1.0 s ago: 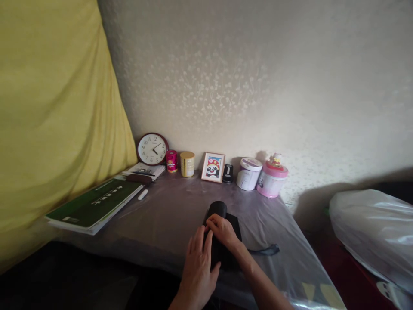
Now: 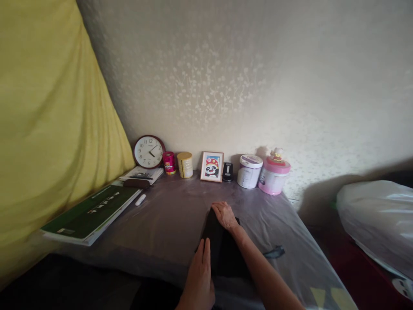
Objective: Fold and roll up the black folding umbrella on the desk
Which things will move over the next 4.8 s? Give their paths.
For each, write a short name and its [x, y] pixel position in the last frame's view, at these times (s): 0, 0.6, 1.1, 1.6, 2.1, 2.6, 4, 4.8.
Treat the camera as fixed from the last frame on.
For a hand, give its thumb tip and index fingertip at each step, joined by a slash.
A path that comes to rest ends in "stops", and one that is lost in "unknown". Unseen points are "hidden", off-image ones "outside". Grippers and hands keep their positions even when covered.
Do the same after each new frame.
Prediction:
left hand: [204, 281]/[207, 241] [203, 280]/[207, 240] [204, 280]/[206, 240] [204, 279]/[205, 240] [205, 274]/[201, 239] [201, 275]/[206, 241] stops
right hand: [214, 207]/[209, 208] [245, 220]/[240, 221] [226, 223]/[227, 218] [212, 221]/[211, 217] [207, 228]/[202, 228] [204, 227]/[199, 228] [239, 214]/[234, 216] [223, 218]/[223, 214]

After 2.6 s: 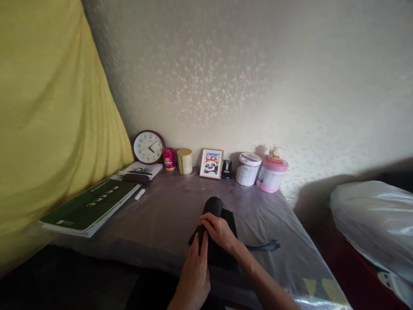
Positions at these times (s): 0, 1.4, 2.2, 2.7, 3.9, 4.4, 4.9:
right hand: [204, 221]/[198, 222] [238, 210]/[232, 212] [222, 213]/[222, 209] [209, 210]/[209, 206] [201, 218]/[196, 218] [201, 209]/[196, 212] [216, 200]/[214, 197]

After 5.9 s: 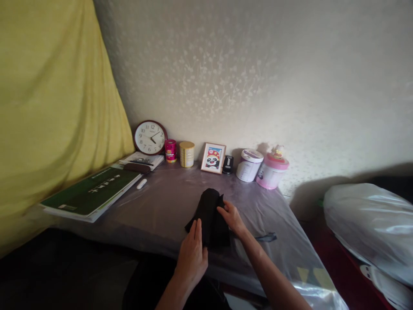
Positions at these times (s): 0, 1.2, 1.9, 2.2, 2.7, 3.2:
right hand: [218, 207]/[219, 202] [202, 216]/[197, 214] [205, 195]/[201, 195] [225, 194]/[222, 191] [225, 208]/[224, 206] [215, 209]/[215, 202]

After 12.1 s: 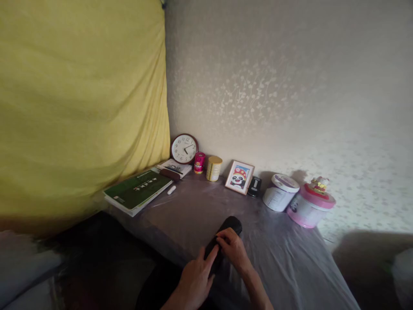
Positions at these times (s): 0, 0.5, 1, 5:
black folding umbrella: [219, 245] [218, 246] [217, 245] [240, 254]
left hand: [208, 274]/[216, 246] [198, 288]/[204, 250] [196, 291]/[207, 249] [214, 283]/[221, 244]
right hand: [219, 236]/[217, 238] [223, 229]/[219, 228] [220, 240]/[213, 234] [253, 234]/[252, 231]

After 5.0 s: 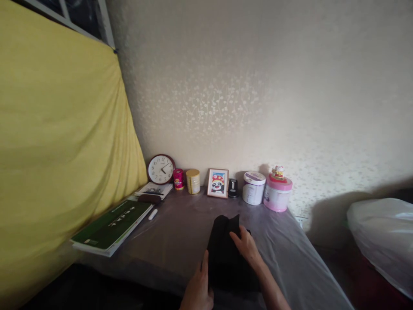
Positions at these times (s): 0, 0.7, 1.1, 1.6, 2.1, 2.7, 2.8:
left hand: [204, 292]/[206, 251] [208, 298]/[209, 264] [213, 292]/[214, 258] [209, 287]/[217, 256] [209, 286]/[214, 255] [211, 301]/[214, 254] [211, 301]/[214, 254]
right hand: [231, 231]/[231, 229] [212, 230]/[211, 235] [212, 235]/[207, 236] [213, 234]/[209, 235] [226, 219]/[223, 217] [250, 246]/[252, 245] [248, 247]/[251, 244]

